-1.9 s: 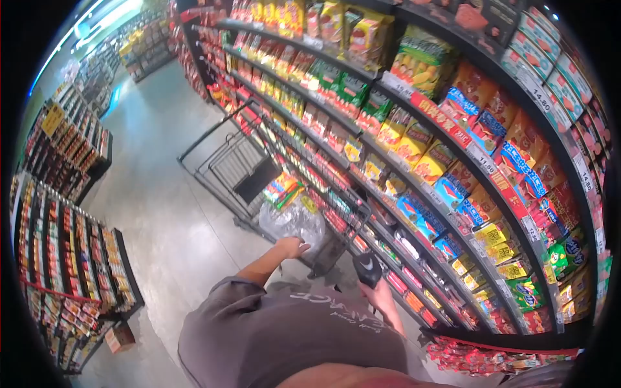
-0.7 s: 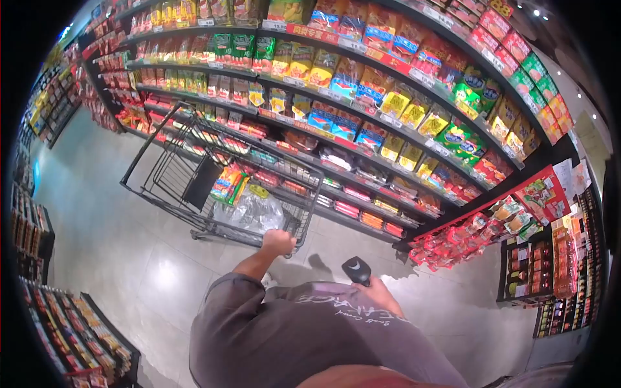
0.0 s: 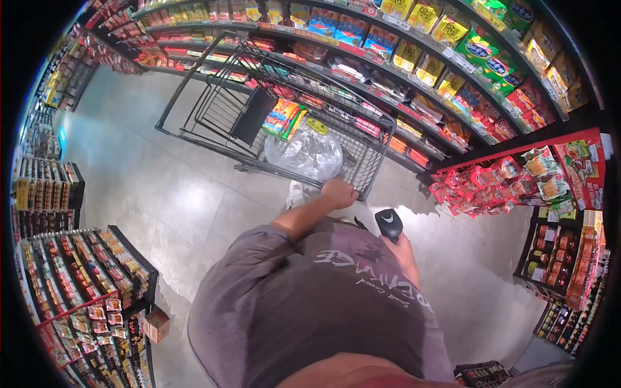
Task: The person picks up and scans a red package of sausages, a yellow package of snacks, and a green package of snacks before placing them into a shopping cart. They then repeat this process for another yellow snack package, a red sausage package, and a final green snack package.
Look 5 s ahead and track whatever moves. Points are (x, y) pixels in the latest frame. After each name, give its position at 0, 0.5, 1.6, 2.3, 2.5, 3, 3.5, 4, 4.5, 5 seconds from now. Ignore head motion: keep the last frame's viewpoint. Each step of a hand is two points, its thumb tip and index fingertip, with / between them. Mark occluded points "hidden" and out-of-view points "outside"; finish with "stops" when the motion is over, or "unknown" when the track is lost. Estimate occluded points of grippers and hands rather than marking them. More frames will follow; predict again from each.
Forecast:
black wire shopping cart: (286, 121) (308, 100) stops
black barcode scanner: (389, 224) (400, 218) (388, 179) (397, 82) (369, 68) (448, 89) (395, 76) (413, 96) (411, 128) (402, 124)
orange and blue sausage package: (280, 116) (280, 116) (306, 98) (322, 51) (349, 77) (344, 70) (333, 38) outside outside outside
left hand: (354, 194)/(345, 193) (344, 156)/(342, 146) (317, 120)/(307, 104) (301, 48)/(332, 44) (316, 66)/(356, 70) (308, 51)/(368, 60) (295, 23)/(344, 21) outside outside outside
right hand: (382, 238)/(387, 228) (392, 228)/(396, 227) (376, 182)/(382, 196) (375, 99)/(375, 73) (363, 78)/(359, 68) (439, 89)/(429, 87) (393, 84)/(383, 91) (410, 101)/(404, 105) (401, 132)/(399, 137) (391, 127)/(390, 133)

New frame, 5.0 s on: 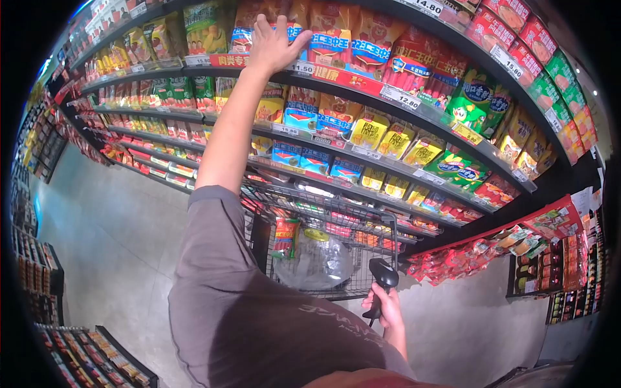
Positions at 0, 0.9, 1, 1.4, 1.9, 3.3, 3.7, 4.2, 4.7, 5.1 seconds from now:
black wire shopping cart: (296, 235) (296, 235) (296, 235) (296, 235) (308, 256) (345, 263) stops
black barcode scanner: (383, 277) (375, 276) (377, 275) (396, 263) (391, 268) (428, 291) (434, 301) (435, 295) (466, 275) (492, 289)
red sausage package: (283, 236) (283, 236) (283, 236) (283, 236) (283, 236) (283, 236) (321, 250) (322, 252) (376, 227) (413, 228)
left hand: (307, 36)/(286, 10) (313, 28)/(298, 15) (311, 33)/(298, 16) (311, 229)/(309, 223) (310, 300)/(304, 301) (355, 293)/(347, 284) (334, 260)/(318, 245) (334, 264)/(324, 254) (389, 247)/(414, 225) (468, 276)/(473, 235)
right hand: (375, 285)/(374, 287) (366, 283)/(366, 286) (367, 283)/(367, 286) (389, 269)/(387, 269) (385, 273)/(384, 270) (424, 297)/(421, 296) (431, 306)/(430, 307) (430, 303)/(430, 305) (471, 287)/(458, 284) (498, 305)/(485, 301)

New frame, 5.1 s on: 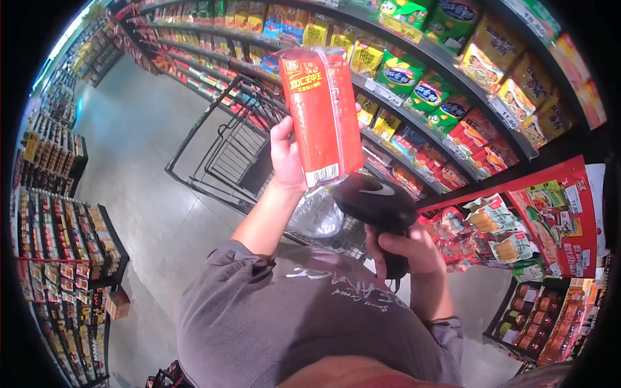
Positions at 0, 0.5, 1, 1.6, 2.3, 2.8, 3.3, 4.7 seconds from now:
black barcode scanner: (378, 207) (392, 198) (393, 213) (387, 211) (389, 215) (392, 216) hidden (368, 213)
red sausage package: (322, 116) (329, 83) outside outside outside outside hidden hidden
green sausage package: hidden (294, 169) (294, 169) (294, 169) (294, 169) (294, 169) (294, 169) (303, 140)
left hand: (281, 112)/(338, 93) (305, 76)/(332, 63) outside outside outside outside unknown
right hand: (381, 243)/(365, 226) (390, 223)/(377, 206) (386, 222)/(380, 220) (379, 222)/(379, 224) (379, 223)/(376, 230) (385, 224)/(382, 227) unknown

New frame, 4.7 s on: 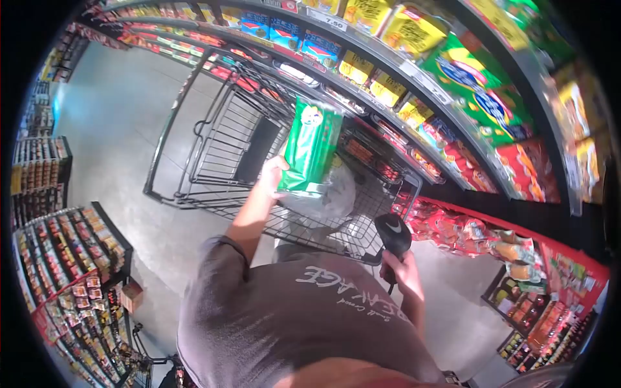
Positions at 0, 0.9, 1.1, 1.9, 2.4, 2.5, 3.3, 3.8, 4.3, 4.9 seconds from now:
black barcode scanner: (392, 237) (399, 351) (452, 337) (491, 341) (467, 308) (468, 306) (454, 294) (447, 293) (444, 288) (437, 291)
green sausage package: (311, 147) (494, 260) (493, 273) (523, 287) hidden hidden hidden hidden hidden hidden
left hand: (285, 161)/(313, 151) (478, 286)/(515, 233) (476, 315)/(524, 261) (504, 338)/(546, 279) unknown
right hand: (386, 254)/(386, 257) (415, 341)/(428, 331) (427, 352)/(436, 340) (473, 359)/(477, 344) (455, 322)/(454, 312) (455, 320)/(454, 309) (443, 309)/(440, 299) (437, 307)/(433, 299) (433, 302)/(432, 292) (425, 306)/(424, 296)

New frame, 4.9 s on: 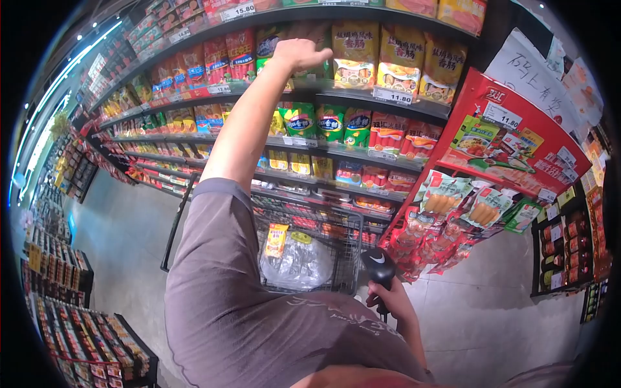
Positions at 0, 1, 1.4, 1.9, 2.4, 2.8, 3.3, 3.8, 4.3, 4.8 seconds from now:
black barcode scanner: (378, 269) (358, 259) (352, 257) (368, 257) (362, 251) (374, 253) (399, 263) (393, 263) (384, 256) (353, 260)
left hand: (329, 56)/(312, 44) (332, 73)/(321, 53) (334, 73)/(322, 46) (295, 69)/(288, 57) (333, 68)/(307, 50) (335, 68)/(308, 46) (334, 73)/(308, 49) (336, 75)/(308, 48) (337, 51)/(325, 51) (259, 217)/(257, 213)
right hand: (372, 285)/(372, 280) (352, 274)/(354, 271) (346, 272)/(349, 268) (360, 269)/(363, 267) (357, 265)/(359, 261) (369, 267)/(371, 264) (392, 277)/(392, 273) (387, 276)/(387, 274) (376, 270)/(380, 266) (346, 273)/(353, 274)

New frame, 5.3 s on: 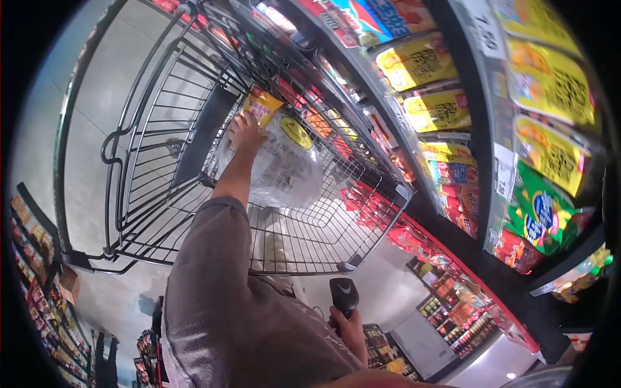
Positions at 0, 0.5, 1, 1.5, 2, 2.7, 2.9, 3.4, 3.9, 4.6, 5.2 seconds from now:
black barcode scanner: (343, 297) (357, 291) (386, 289) (440, 322) (431, 369) (452, 374) (450, 361) (430, 344) (428, 337) (422, 326) (421, 321)
yellow sausage package: (257, 112) (273, 131) (261, 157) (440, 372) (485, 339) (480, 369) (491, 360) (559, 336) (561, 314) (560, 297) (560, 303)
left hand: (264, 134)/(247, 112) (270, 144)/(262, 121) (248, 178)/(256, 164) outside/(446, 345) (480, 364)/(490, 337) (474, 385)/(485, 371) (483, 376)/(518, 357) (546, 334)/(561, 348) (545, 311)/(563, 327) (546, 299)/(563, 301) (548, 307)/(560, 305)
right hand: (332, 310)/(335, 312) (344, 307)/(344, 307) (376, 304)/(377, 296) (425, 335)/(425, 324) (415, 376)/(434, 368) (440, 383)/(439, 377) (442, 371)/(445, 355) (425, 351)/(424, 340) (422, 343)/(420, 335) (415, 333)/(414, 325) (412, 329)/(409, 323)

